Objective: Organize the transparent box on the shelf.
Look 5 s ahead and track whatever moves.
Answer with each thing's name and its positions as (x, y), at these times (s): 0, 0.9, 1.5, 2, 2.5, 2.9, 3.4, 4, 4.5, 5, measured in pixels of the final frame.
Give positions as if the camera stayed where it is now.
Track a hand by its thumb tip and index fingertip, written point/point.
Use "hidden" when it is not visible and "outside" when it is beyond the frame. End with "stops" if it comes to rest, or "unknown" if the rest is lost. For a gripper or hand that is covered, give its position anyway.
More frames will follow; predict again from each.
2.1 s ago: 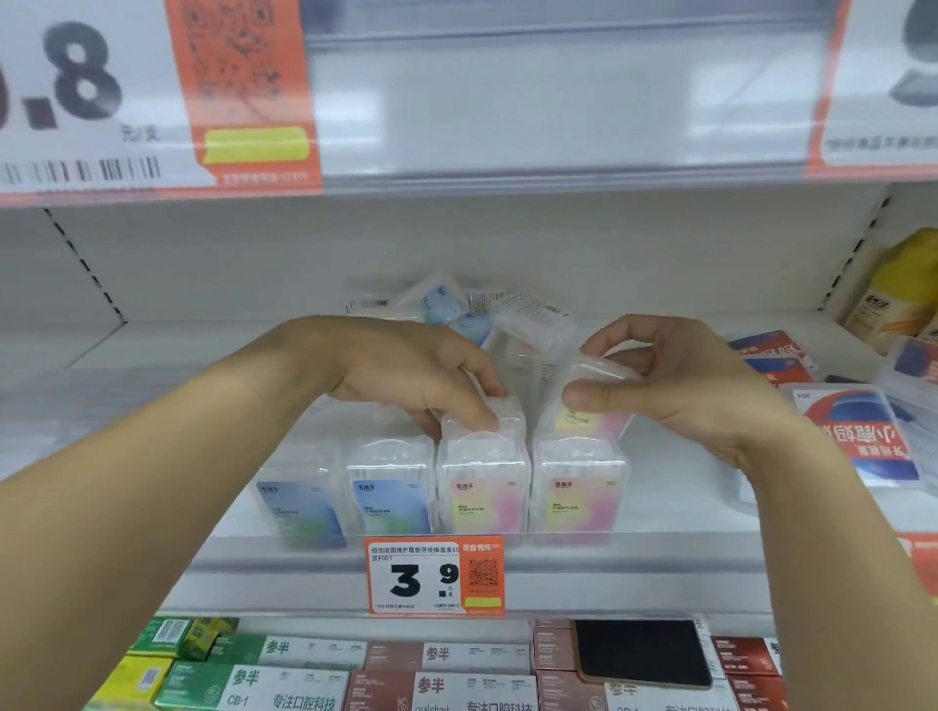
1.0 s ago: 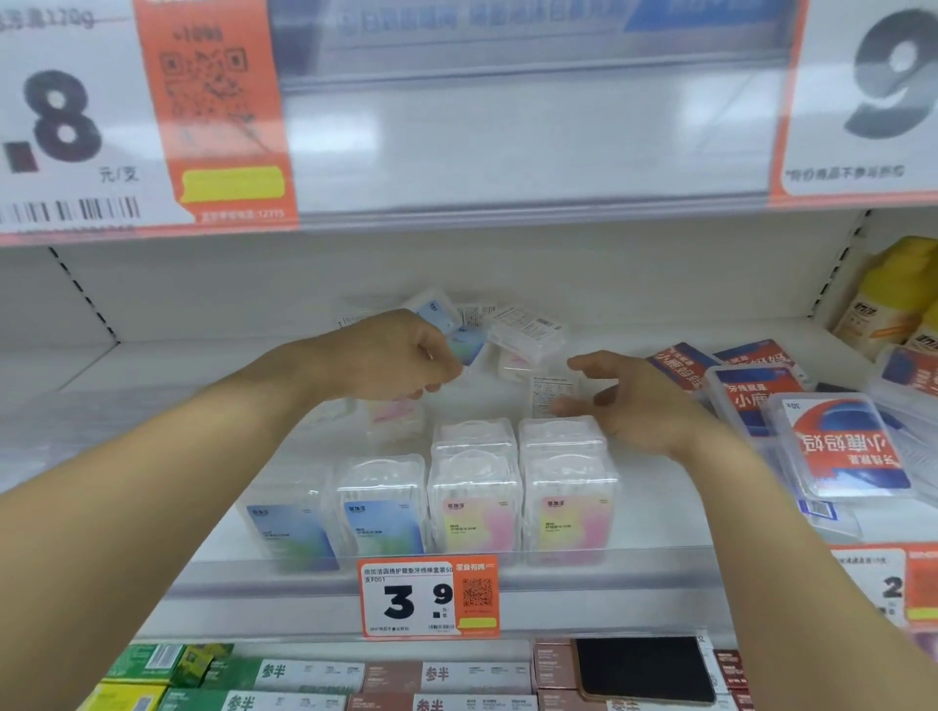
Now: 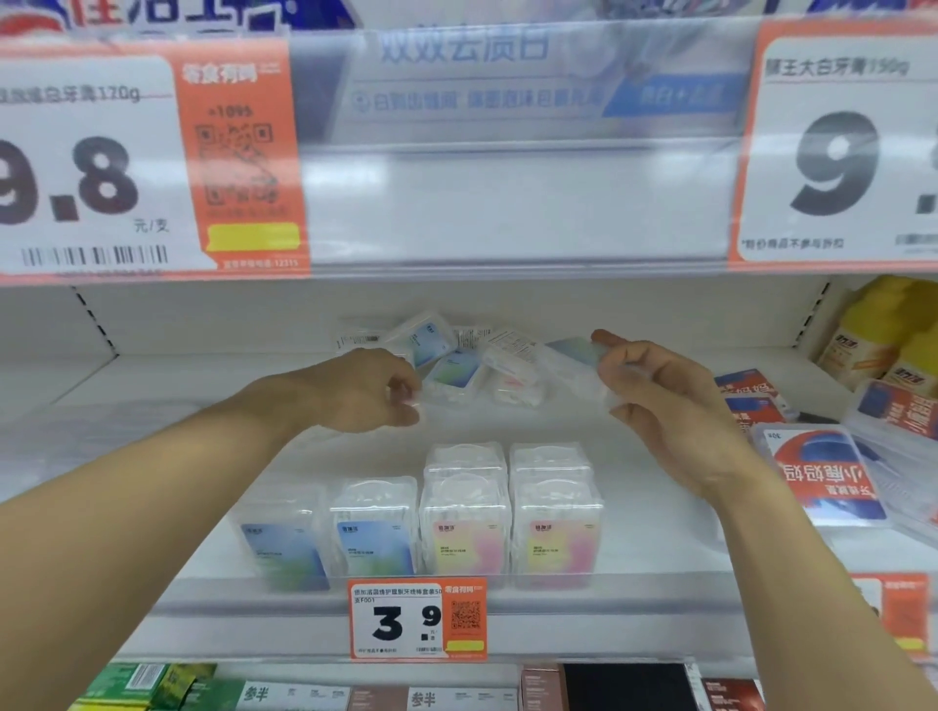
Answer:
clear box with blue label: (582, 367) (571, 370) (589, 336) (453, 349) (378, 440) (389, 452) (383, 465) (382, 466) (388, 460) (388, 460)
clear box with blue label: (376, 364) (384, 368) (374, 322) (295, 400) (285, 456) (299, 463) (295, 469) (305, 469) stops
clear box with blue label: hidden (299, 407) (299, 407) (299, 407) (299, 407) (299, 407) (299, 407) (299, 407) (304, 397) (291, 365)
left hand: (420, 416)/(417, 401) (373, 382)/(376, 333) (348, 307)/(351, 306) (300, 323)/(329, 349) (329, 433)/(330, 435) (319, 422)/(335, 443) (319, 438)/(265, 475) (318, 428)/(343, 448) (327, 411)/(312, 362) (316, 361)/(291, 347)
right hand: (586, 387)/(592, 373) (580, 377)/(598, 331) (610, 330)/(619, 311) (471, 332)/(476, 299) (376, 439)/(369, 395) (379, 434)/(385, 423) (371, 458)/(376, 463) (356, 464)/(374, 452) (409, 380)/(413, 369) (390, 351)/(420, 330)

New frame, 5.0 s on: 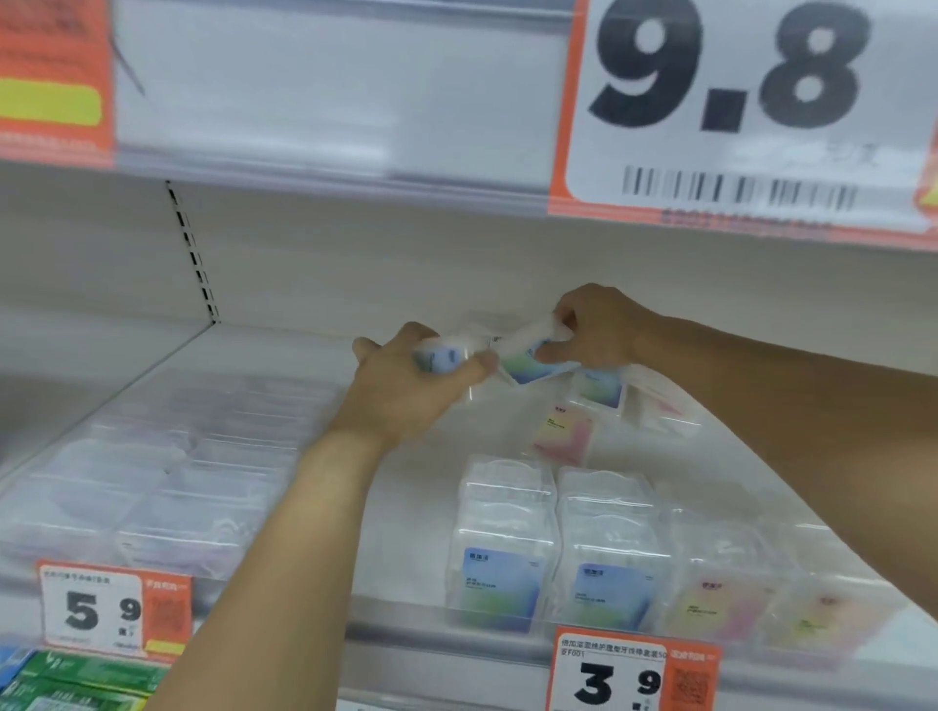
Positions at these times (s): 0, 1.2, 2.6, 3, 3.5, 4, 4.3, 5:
clear box with blue label: (451, 359) (493, 423) (508, 443) stops
clear box with blue label: (533, 355) (567, 420) (598, 452) stops
clear box with pink label: (561, 432) (561, 432) (561, 432) (561, 432) (519, 396) (570, 338) (682, 359) (665, 443)
clear box with pink label: hidden hidden hidden (631, 382) (676, 358) (689, 373) (748, 370) (755, 449)
left hand: (492, 359)/(446, 338) (510, 376)/(506, 402) (523, 407)/(536, 441) (483, 364)/(488, 379) (536, 380)/(527, 351) (568, 381)/(562, 315) (730, 372)/(694, 322) (769, 418)/(668, 427)
right hand: (537, 356)/(562, 338) (558, 381)/(561, 391) (613, 379)/(612, 378) (618, 430)/(602, 355) (684, 331)/(658, 339) (703, 357)/(694, 330) (763, 365)/(750, 323) (768, 439)/(756, 414)

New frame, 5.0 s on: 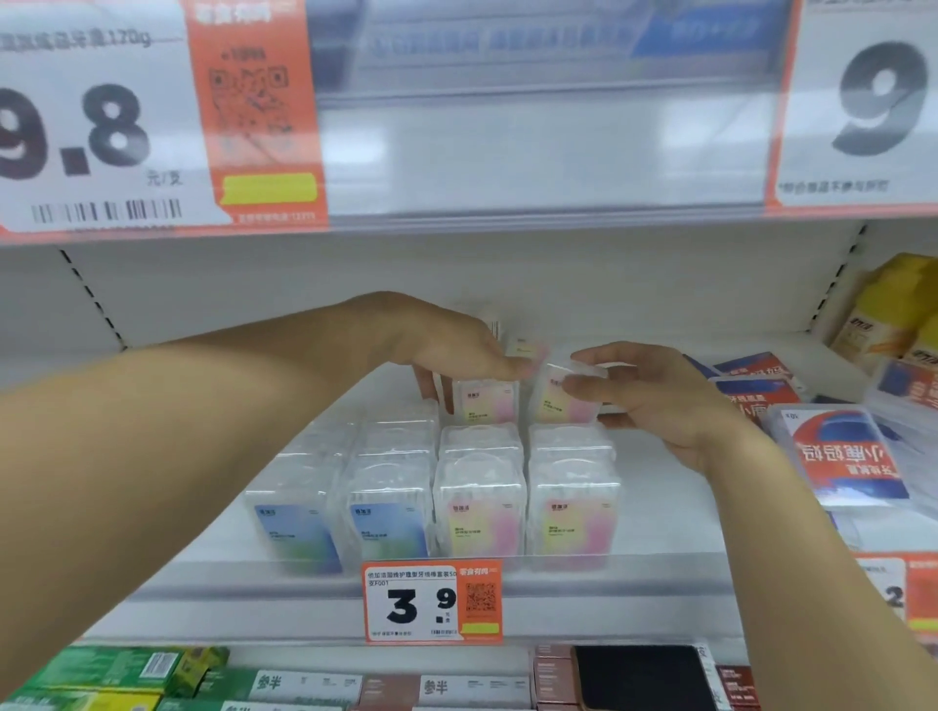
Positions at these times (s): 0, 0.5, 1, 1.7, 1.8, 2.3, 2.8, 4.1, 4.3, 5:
clear box with pink label: (569, 393) (560, 400) (560, 411) stops
clear box with pink label: (526, 353) (526, 353) (526, 353) (526, 353) (526, 353) (533, 361) (528, 354) (568, 348) (598, 339) (563, 344)
clear box with pink label: (482, 324) (482, 324) (482, 324) (482, 324) (482, 324) (482, 324) (482, 324) (479, 356) (469, 332) (482, 328)
clear box with blue label: hidden hidden hidden hidden hidden (421, 320) (376, 352) hidden hidden hidden
left hand: (552, 364)/(506, 385) (520, 378)/(503, 402) (520, 398)/(479, 420) (502, 342)/(483, 376) (482, 329)/(459, 351) (406, 343)/(422, 292) (397, 313)/(388, 319) (464, 359)/(479, 311) (456, 334)/(466, 318) (496, 330)/(497, 304)
right hand: (565, 383)/(569, 362) (575, 371)/(556, 380) (564, 392)/(553, 409) (562, 344)/(559, 362) (541, 341)/(547, 347) (512, 383)/(534, 350) (514, 393)/(510, 328) (587, 334)/(589, 325) (614, 342)/(611, 338) (577, 337)/(584, 311)

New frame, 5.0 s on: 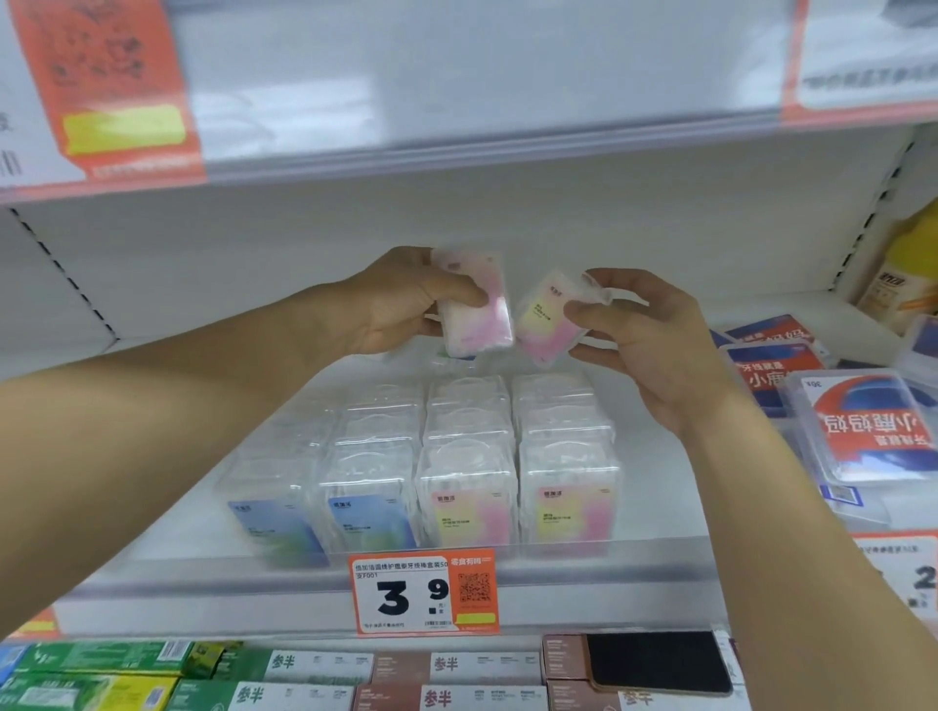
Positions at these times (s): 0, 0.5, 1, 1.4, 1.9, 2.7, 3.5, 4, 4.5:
clear box with pink label: (558, 315) (539, 355) (545, 362) stops
clear box with pink label: (475, 302) (464, 365) (464, 370) stops
clear box with blue label: hidden hidden hidden hidden hidden (366, 344) (299, 359) (324, 370) (322, 384)
clear box with blue label: (457, 361) (457, 361) (457, 361) (457, 361) (454, 351) (450, 341) (375, 353) (365, 366) (361, 384)
left hand: (485, 304)/(487, 276) (497, 346)/(497, 363) (497, 355)/(475, 378) (494, 353)/(482, 366) (483, 318)/(480, 355) (362, 341)/(346, 326) (299, 335)/(312, 303) (325, 332)/(348, 356) (335, 364)/(345, 385)
right hand: (573, 307)/(580, 278) (550, 333)/(542, 338) (561, 355)/(547, 358) (559, 360)/(543, 362) (565, 334)/(562, 335) (465, 352)/(487, 312) (394, 333)/(395, 317) (368, 344)/(392, 364) (367, 378)/(397, 379)

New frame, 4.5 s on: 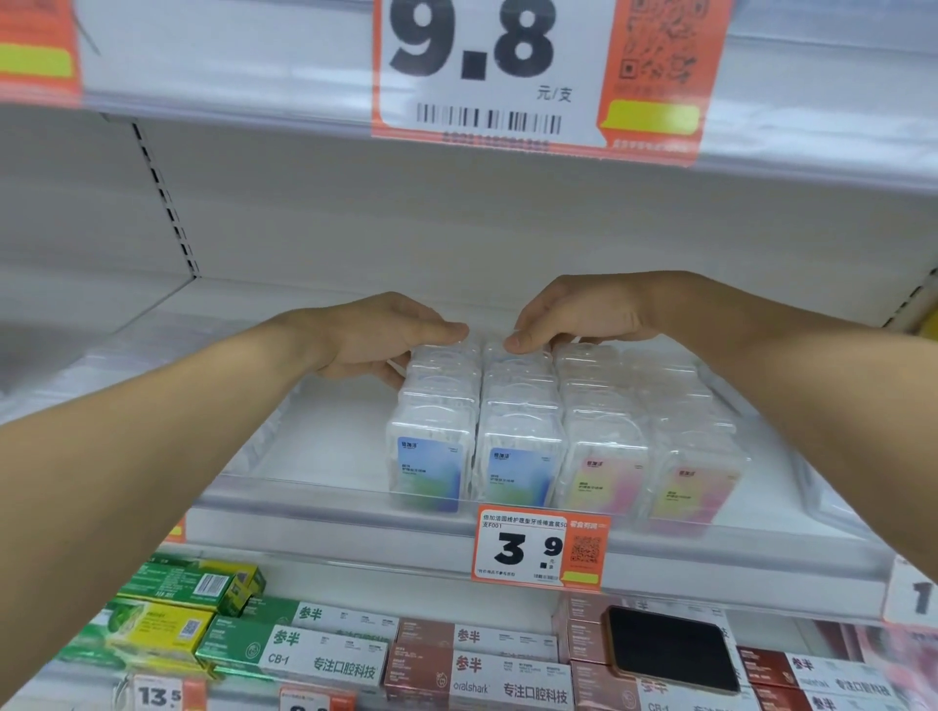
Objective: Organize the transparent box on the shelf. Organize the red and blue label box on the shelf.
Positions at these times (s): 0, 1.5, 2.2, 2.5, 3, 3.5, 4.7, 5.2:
red and blue label box: outside outside (905, 444) (838, 390) (866, 441) (873, 498) (870, 498) (875, 512)
red and blue label box: (848, 401) (848, 401) (883, 391) (891, 383) (908, 366) stops
left hand: (471, 333)/(466, 355) (793, 345)/(774, 345) (910, 488)/(903, 405) (842, 431)/(830, 361) (920, 489)/(853, 398) (902, 518)/(893, 455) (906, 518)/(911, 476) outside/(918, 480)
right hand: (501, 351)/(519, 357) outside outside (916, 439)/outside outside outside outside outside

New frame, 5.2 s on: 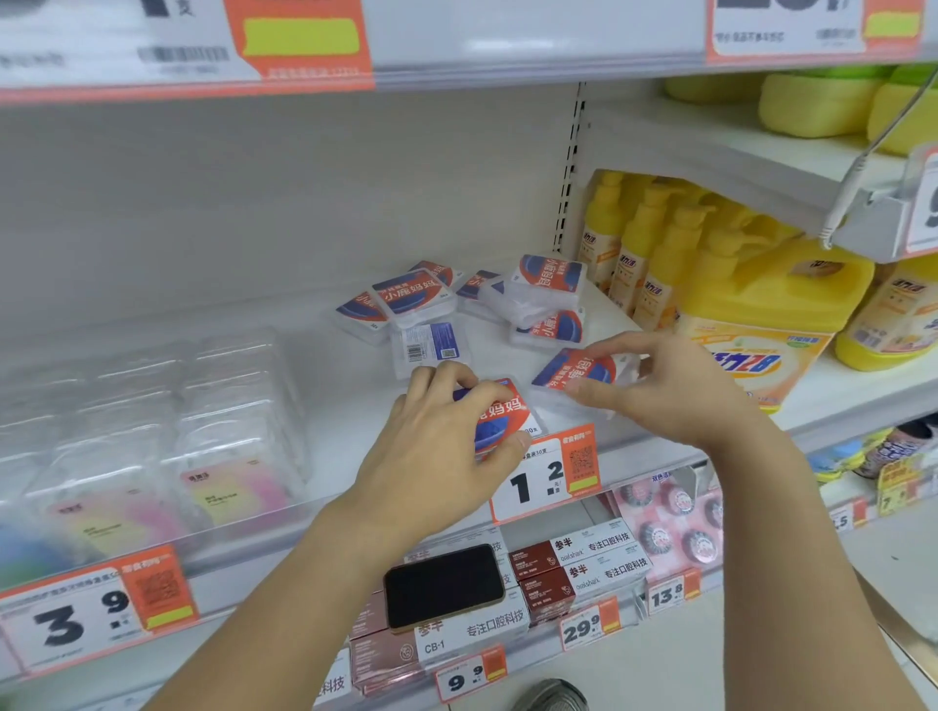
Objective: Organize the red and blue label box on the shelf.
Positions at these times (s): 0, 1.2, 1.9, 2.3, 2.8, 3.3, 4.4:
red and blue label box: (429, 346) (429, 346) (440, 342) (443, 340) (445, 312) (456, 343) (462, 346)
red and blue label box: (547, 277) (547, 277) (546, 263) (533, 273) (530, 260) (565, 309) (553, 328)
left hand: (530, 430)/(513, 379) (530, 429)/(519, 377) (475, 356)/(442, 323) (484, 356)/(450, 320) (413, 264)/(431, 292) (471, 343)/(442, 312) (488, 353)/(463, 314)
right hand: (568, 384)/(578, 359) (559, 404)/(561, 359) (498, 305)/(532, 257) (508, 297)/(537, 271) (509, 286)/(533, 259) (573, 346)/(572, 279) (555, 307)/(546, 292)

